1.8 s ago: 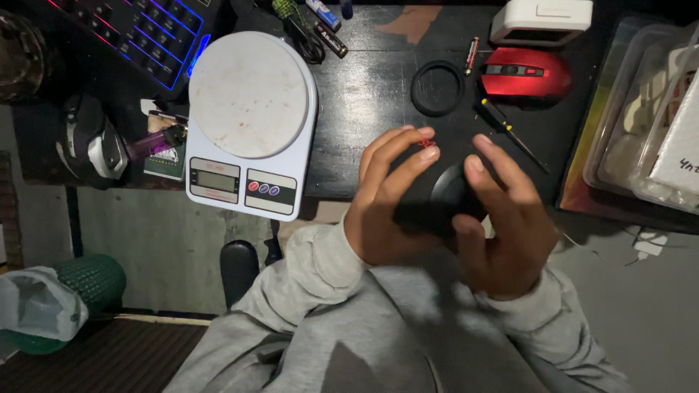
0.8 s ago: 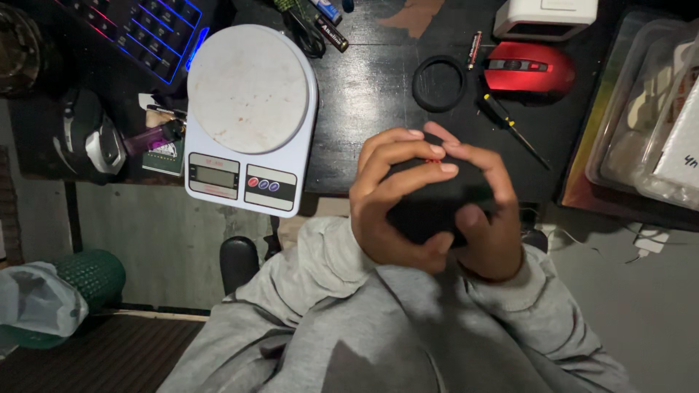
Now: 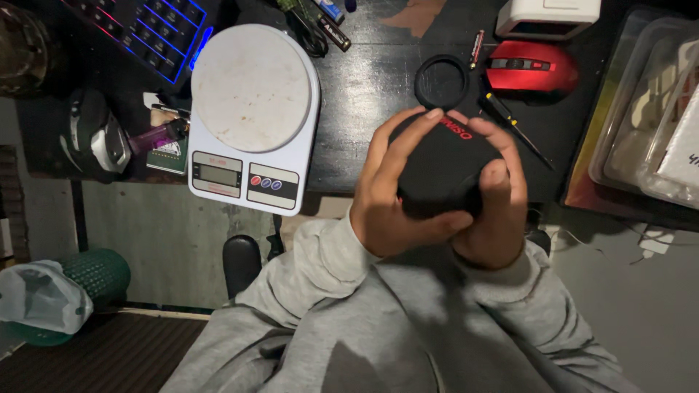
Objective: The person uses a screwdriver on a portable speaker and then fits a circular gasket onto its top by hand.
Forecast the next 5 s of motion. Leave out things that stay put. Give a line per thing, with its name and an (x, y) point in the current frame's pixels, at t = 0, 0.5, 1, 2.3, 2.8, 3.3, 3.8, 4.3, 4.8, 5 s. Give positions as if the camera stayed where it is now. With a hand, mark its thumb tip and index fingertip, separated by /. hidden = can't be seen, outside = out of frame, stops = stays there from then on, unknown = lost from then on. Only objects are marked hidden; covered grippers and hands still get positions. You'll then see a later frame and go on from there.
black portable speaker with red loop: (446, 169) (450, 159) (444, 174) (442, 176) (444, 176) (439, 180) (436, 183) (436, 188) (441, 198) (440, 203)
black ring-shaped speaker end cap: hidden (473, 185) hidden (467, 178) (463, 176) (465, 179) (466, 175) (464, 181) (464, 193) (466, 199)
left hand: (468, 221)/(429, 122) (453, 204)/(425, 117) (448, 212)/(430, 137) (449, 213)/(443, 125) (463, 210)/(430, 120) (449, 210)/(429, 124) (450, 219)/(437, 121) (447, 222)/(437, 133) (459, 229)/(442, 141) (461, 236)/(451, 143)
right hand: (503, 165)/(469, 130) (545, 165)/(476, 111) (500, 182)/(469, 133) (486, 199)/(507, 168) (517, 191)/(521, 160) (475, 197)/(488, 176) (460, 193)/(467, 158) (468, 203)/(469, 156) (442, 211)/(463, 159) (439, 216)/(466, 162)

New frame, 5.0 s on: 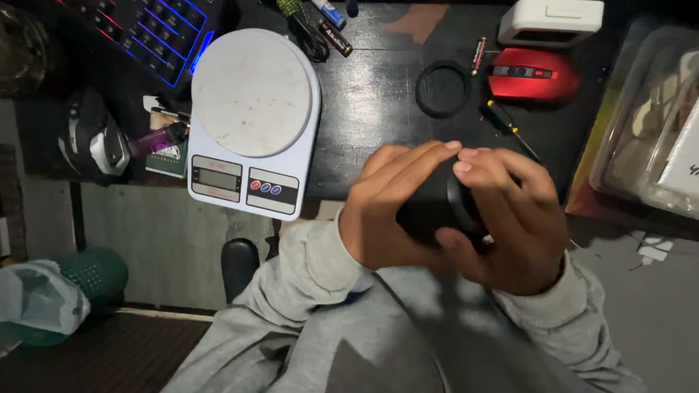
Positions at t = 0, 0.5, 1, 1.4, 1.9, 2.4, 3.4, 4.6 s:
black portable speaker with red loop: (439, 203) (443, 196) (449, 197) (446, 198) (415, 189) (409, 165) (439, 155) (438, 153)
black ring-shaped speaker end cap: (465, 200) (473, 199) (530, 164) (532, 150) (477, 146) (470, 131) hidden hidden
left hand: (460, 237)/(449, 143) (450, 235)/(456, 133) (453, 239)/(451, 135) (455, 239)/(448, 137) (438, 235)/(400, 127) (423, 219)/(385, 105) (425, 190)/(409, 94) (436, 189)/(430, 134)
right hand: (438, 217)/(465, 162) (444, 221)/(478, 164) (587, 191)/(524, 159) (603, 146)/(542, 144) (506, 135)/(502, 117) (463, 173)/(461, 148) (446, 197)/(486, 128) (449, 207)/(468, 141)

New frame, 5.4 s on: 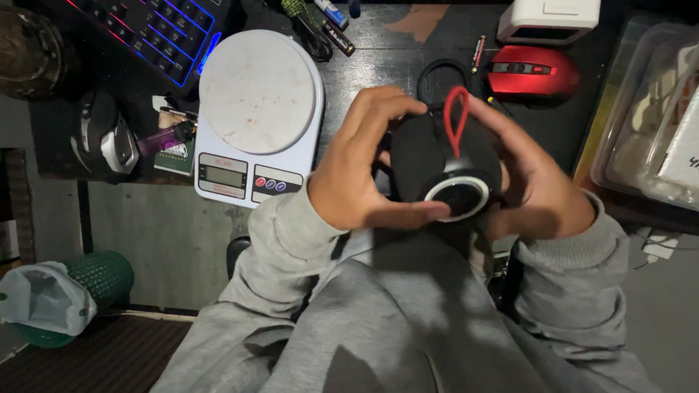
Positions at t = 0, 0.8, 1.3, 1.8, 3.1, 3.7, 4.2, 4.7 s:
black portable speaker with red loop: (448, 166) (452, 162) (437, 175) (416, 166) (409, 165) stops
thin black ring gasket: (443, 84) (443, 84) (443, 84) (443, 84) (437, 173) (441, 165) (426, 176) (447, 164)
left hand: (437, 215)/(422, 110) (445, 227)/(428, 110) (453, 222)/(428, 114) (440, 206)/(406, 117) (405, 204)/(397, 171) (404, 190)/(397, 166) (400, 193)/(395, 147) (398, 183)/(411, 157)
right hand: (487, 236)/(470, 103) (493, 198)/(472, 108) (454, 202)/(458, 127) (501, 128)/(509, 114) (470, 200)/(447, 187) (465, 202)/(444, 187) (449, 213)/(467, 192) (510, 169)/(482, 167)

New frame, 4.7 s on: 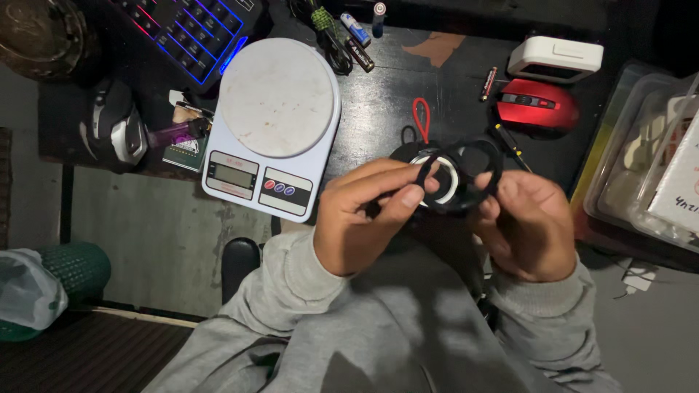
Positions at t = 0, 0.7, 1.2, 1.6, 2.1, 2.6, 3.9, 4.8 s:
thin black ring gasket: (459, 177) (477, 172) (472, 207) (442, 180) (432, 181) (430, 184) (435, 181) (436, 181)
left hand: (415, 191)/(428, 168) (433, 210)/(431, 193) (430, 235)/(429, 216) (418, 221)/(414, 214) (411, 216)/(392, 192) (406, 215)/(392, 185) (411, 215)/(398, 172) (431, 219)/(402, 169)
right hand: (511, 186)/(485, 183) (510, 193)/(499, 195) (451, 235)/(459, 226) (472, 191)/(484, 164) (460, 191)/(472, 160) (454, 208)/(475, 181) (464, 193)/(478, 162) (473, 187)/(473, 163)

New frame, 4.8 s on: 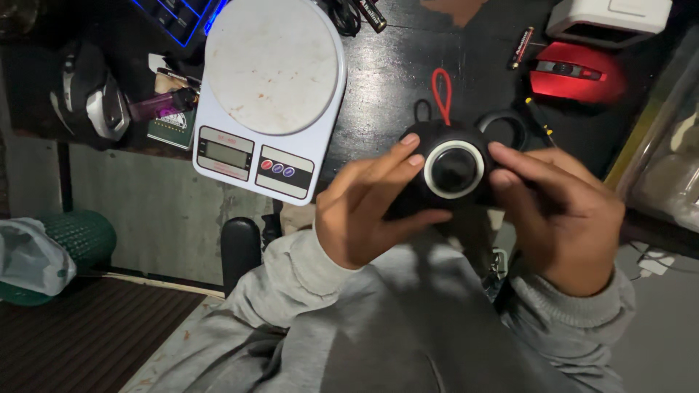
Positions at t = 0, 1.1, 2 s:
left hand: (443, 208)/(414, 153) (444, 208)/(411, 159) (435, 198)/(427, 121)
right hand: (496, 174)/(498, 145) (483, 166)/(489, 154) (454, 204)/(488, 155)

